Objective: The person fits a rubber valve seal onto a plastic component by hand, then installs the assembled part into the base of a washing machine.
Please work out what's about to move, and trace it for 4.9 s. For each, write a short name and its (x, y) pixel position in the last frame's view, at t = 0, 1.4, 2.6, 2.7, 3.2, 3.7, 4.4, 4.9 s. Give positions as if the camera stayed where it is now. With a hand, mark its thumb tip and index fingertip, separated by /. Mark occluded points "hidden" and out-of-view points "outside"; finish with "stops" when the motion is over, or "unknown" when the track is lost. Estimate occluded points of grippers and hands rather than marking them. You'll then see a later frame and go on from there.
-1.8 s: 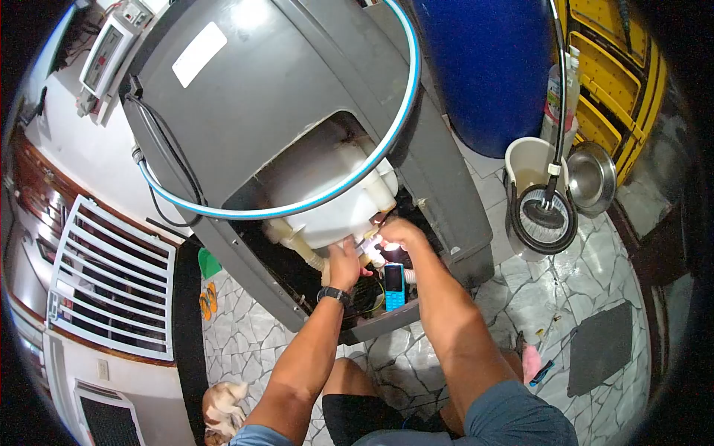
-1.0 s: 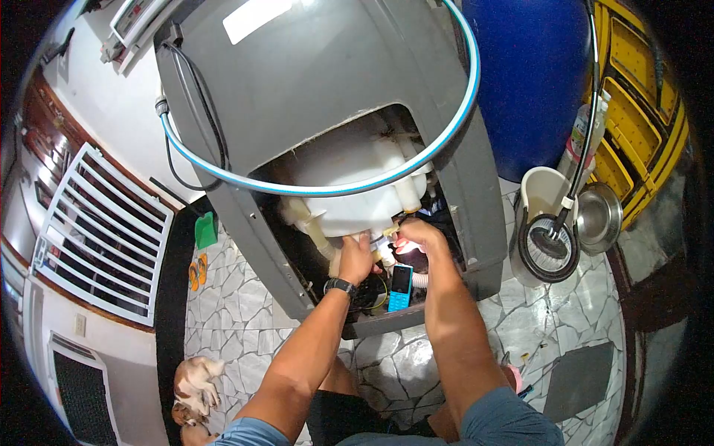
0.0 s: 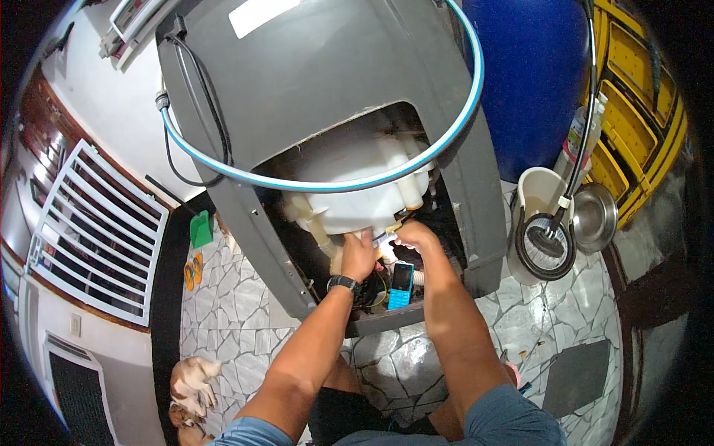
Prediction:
right hand: (390, 229)/(390, 233) (394, 236)/(394, 226) (392, 228)/(388, 230) (399, 225)/(391, 227) (391, 235)/(392, 226) (388, 232)/(387, 226) (397, 228)/(397, 218) (396, 232)/(393, 227)

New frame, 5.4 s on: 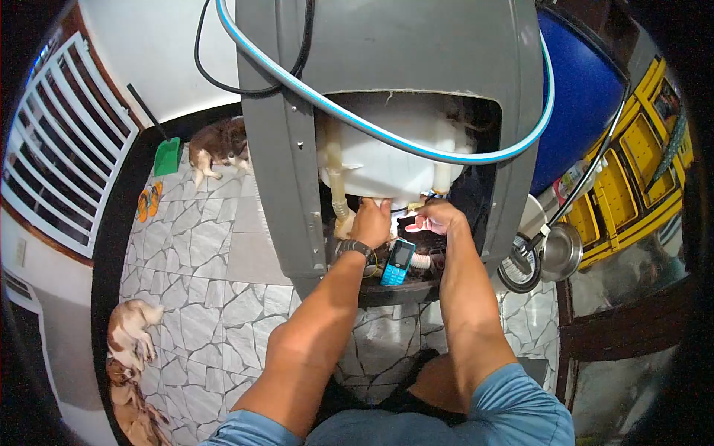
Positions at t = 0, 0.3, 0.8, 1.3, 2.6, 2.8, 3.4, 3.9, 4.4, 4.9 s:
left hand: (386, 201)/(371, 200) (386, 202)/(369, 197) (387, 202)/(372, 200) (401, 201)/(392, 203) (394, 199)/(374, 204) (395, 199)/(374, 208) (396, 202)/(380, 207) (399, 201)/(384, 202) (398, 200)/(382, 201) (387, 200)/(376, 200)
right hand: (414, 212)/(409, 207) (411, 211)/(404, 210) (403, 219)/(408, 211) (404, 229)/(410, 204) (413, 209)/(407, 202) (418, 212)/(409, 203) (404, 204)/(399, 200) (415, 208)/(409, 204) (402, 204)/(394, 199) (406, 206)/(400, 197)

